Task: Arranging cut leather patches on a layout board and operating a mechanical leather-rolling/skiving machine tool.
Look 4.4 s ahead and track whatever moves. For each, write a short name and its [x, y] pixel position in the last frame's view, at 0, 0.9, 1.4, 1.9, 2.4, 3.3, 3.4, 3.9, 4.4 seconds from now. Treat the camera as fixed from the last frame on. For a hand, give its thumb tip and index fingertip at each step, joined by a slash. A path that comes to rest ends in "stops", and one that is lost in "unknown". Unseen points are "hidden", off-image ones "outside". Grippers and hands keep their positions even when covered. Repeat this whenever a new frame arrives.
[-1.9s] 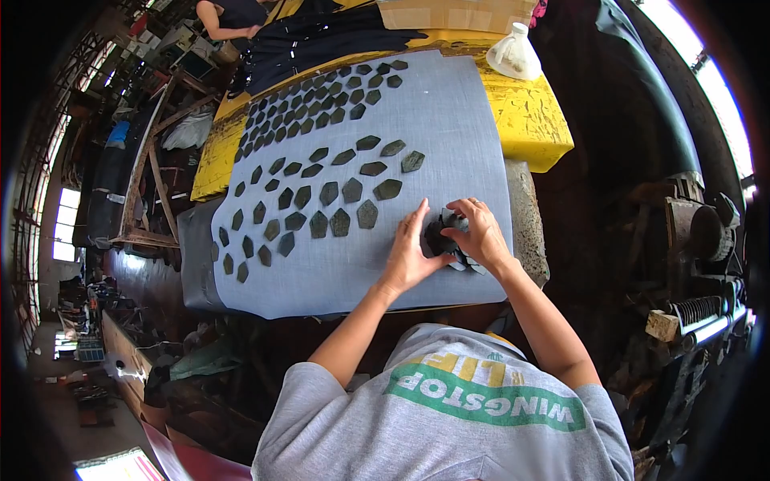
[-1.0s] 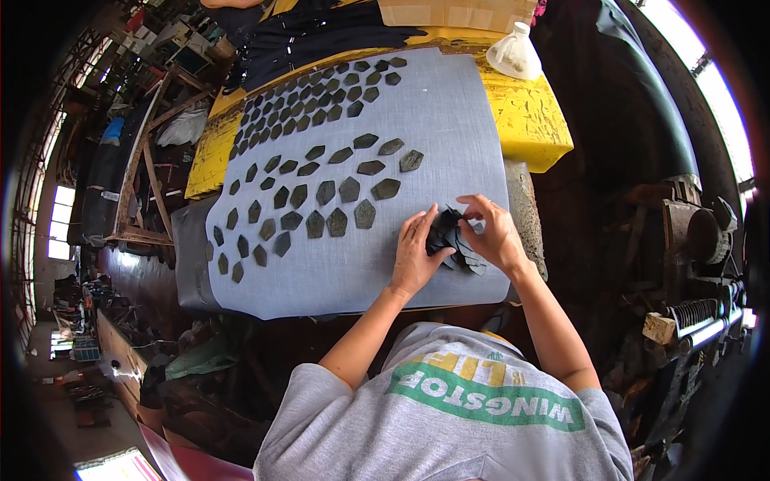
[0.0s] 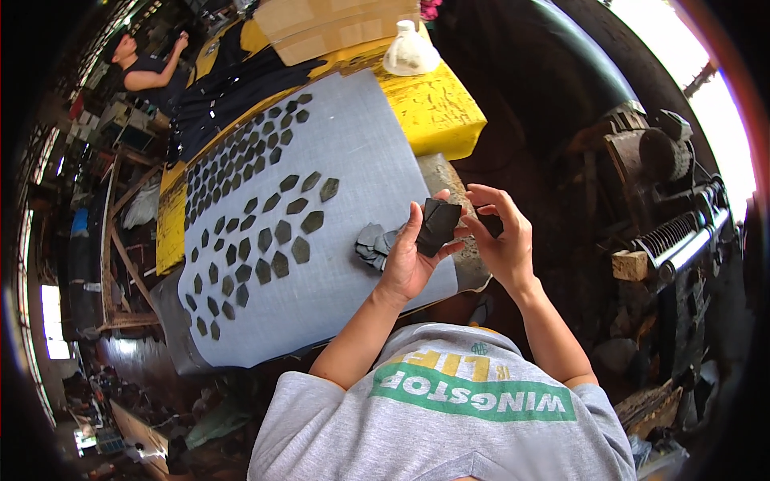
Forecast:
small stack of dark leather patches: [438, 225] [527, 220] [595, 214] hidden hidden [648, 215] [649, 213] [578, 189] [436, 254]
dark pentagonal leather patch: hidden [612, 271] [670, 289] [658, 266] [645, 243] [654, 244] [653, 243] [589, 160] [456, 215]
left hand: [411, 205]/[445, 193] [521, 191]/[533, 187] [605, 178]/[604, 187] [638, 222]/[644, 215] [640, 236]/[651, 228] [652, 244]/[661, 233] [652, 244]/[661, 234] [583, 151]/[593, 167] [437, 212]/[460, 219]
right hand: [474, 217]/[475, 190] [631, 294]/[648, 288] [673, 308]/[682, 308] [675, 296]/[682, 293] [666, 319]/[673, 312] [651, 326]/[657, 317] [651, 327]/[656, 318] [584, 332]/[583, 331] [502, 188]/[497, 179]

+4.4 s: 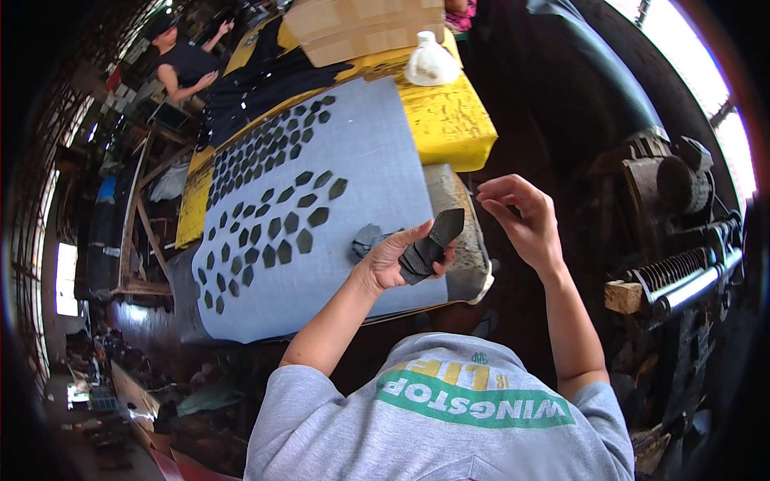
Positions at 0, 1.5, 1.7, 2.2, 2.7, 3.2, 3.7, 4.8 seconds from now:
small stack of dark leather patches: [420, 259] [327, 275] [326, 275] [326, 276] [322, 278] [320, 261] [356, 246] [547, 249]
dark pentagonal leather patch: [448, 225] [346, 244] [345, 244] [359, 208] [365, 207] [348, 207] stops
left hand: [425, 219]/[449, 229] [324, 241]/[349, 247] [324, 240]/[347, 246] [322, 240]/[340, 249] [308, 248]/[327, 249] [291, 233]/[344, 232] [332, 223]/[381, 219] [565, 203]/[565, 232]
right hand: [489, 202]/[485, 192] [345, 226]/[344, 213] [344, 226]/[344, 213] [366, 194]/[369, 185] [371, 188]/[370, 182] [326, 236]/[315, 229] [365, 236]/[379, 240] [677, 361]/[671, 359]

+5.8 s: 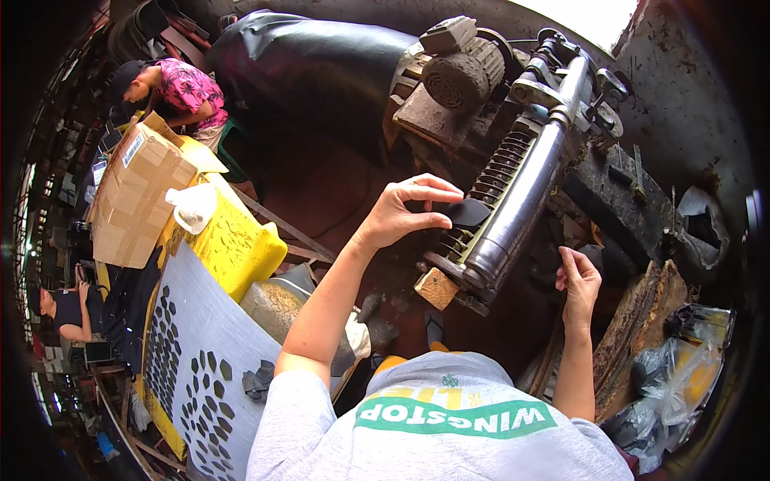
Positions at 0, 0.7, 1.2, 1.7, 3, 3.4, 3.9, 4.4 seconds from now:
small stack of dark leather patches: hidden [356, 248] [279, 370] [268, 445] [239, 451] [250, 430] [294, 378] [341, 298]
dark pentagonal leather patch: [467, 213] [375, 195] [259, 333] [248, 424] hidden [242, 431] stops
dark pentagonal leather patch: hidden hidden hidden hidden hidden hidden [327, 371] [537, 271]
left hand: [451, 227]/[462, 198] [355, 206]/[369, 205] [256, 343]/[265, 339] [249, 429]/[257, 426] [209, 454]/[224, 416] [206, 418]/[241, 387] [271, 344]/[295, 341] [331, 251]/[355, 255]
right hand: [567, 251]/[561, 249] [503, 307]/[499, 304] [338, 334]/[325, 333] [282, 385]/[276, 388] [243, 446]/[228, 446] [251, 423]/[237, 422] [363, 374]/[351, 378] [560, 289]/[559, 287]

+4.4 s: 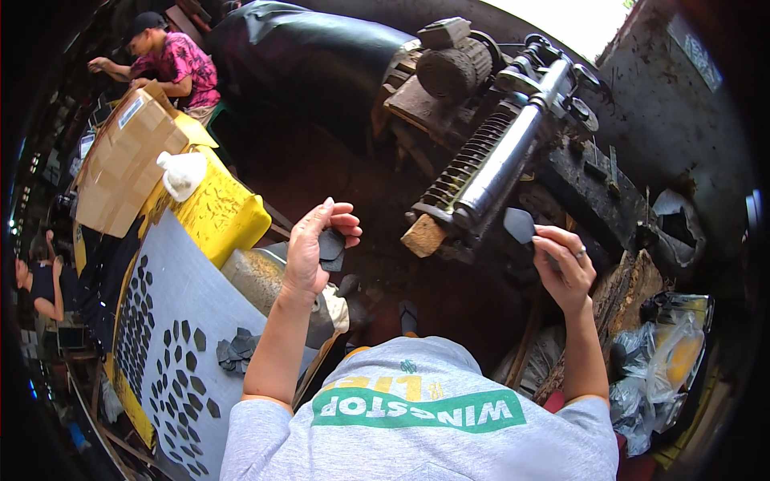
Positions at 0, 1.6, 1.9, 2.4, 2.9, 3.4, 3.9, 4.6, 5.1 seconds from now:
small stack of dark leather patches: [330, 249] hidden [334, 208] [261, 313] [238, 350] [234, 370] [234, 371] [228, 372] [222, 375]
dark pentagonal leather patch: [519, 225] [442, 170] [334, 154] [234, 260] [210, 310] [201, 334] [200, 336] [195, 334] [184, 339]
left hand: [324, 201]/[346, 207] [426, 185]/[440, 165] [320, 163]/[339, 165] [229, 279]/[244, 271] [208, 330]/[218, 311] [201, 351]/[213, 344] [199, 353]/[211, 347] [193, 351]/[206, 347] [185, 354]/[197, 343]
right hand: [541, 244]/[540, 238] [535, 238]/[534, 228] [467, 290]/[463, 286] [282, 271]/[287, 264] [223, 321]/[228, 307] [234, 345]/[205, 303] [241, 340]/[210, 297] [222, 347]/[167, 313] [206, 353]/[162, 306]

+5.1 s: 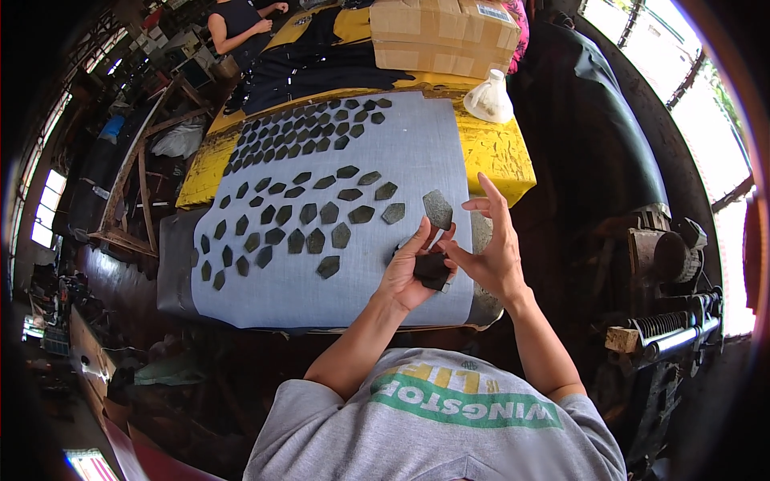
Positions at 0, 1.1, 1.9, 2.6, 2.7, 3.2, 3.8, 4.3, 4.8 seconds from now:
small stack of dark leather patches: [432, 271] [429, 273] [403, 291] [338, 295] [328, 294] [299, 281] [263, 301] [271, 308] [264, 304]
dark pentagonal leather patch: [438, 209] [438, 214] [445, 198] [410, 167] [408, 168] [399, 172] stops
left hand: [424, 220]/[441, 226] [416, 226]/[440, 233] [404, 257]/[409, 253] [328, 262]/[342, 261] [317, 262]/[332, 260] [286, 256]/[297, 254] [248, 285]/[256, 288] [256, 284]/[267, 287] [247, 285]/[255, 295]
right hand: [450, 244]/[483, 176] [444, 240]/[469, 177] [453, 221]/[473, 161] [420, 178]/[417, 139] [418, 177]/[414, 141] [422, 177]/[418, 147] [473, 204]/[478, 187] [477, 220]/[489, 204] [478, 220]/[489, 205]

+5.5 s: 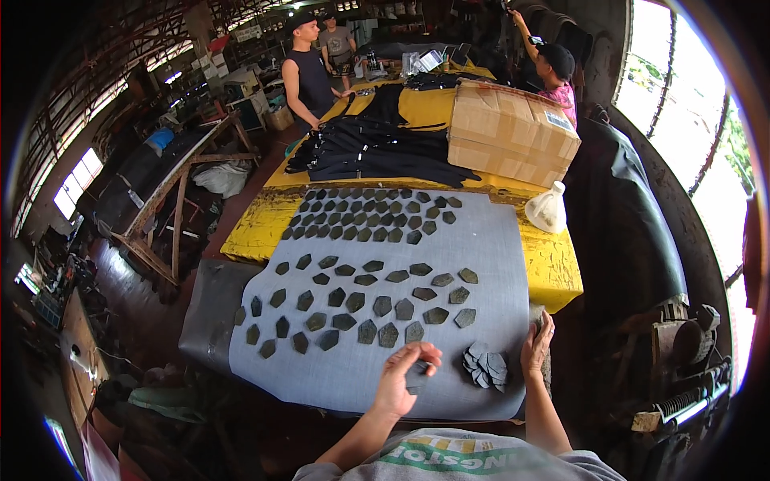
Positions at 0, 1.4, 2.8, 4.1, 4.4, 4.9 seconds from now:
small stack of dark leather patches: [416, 376] [435, 384] stops
left hand: [414, 349]/[428, 348] [436, 359]/[454, 358] [437, 362]/[450, 369] [435, 363]/[449, 368] [434, 364]/[451, 370] [435, 363]/[439, 379]

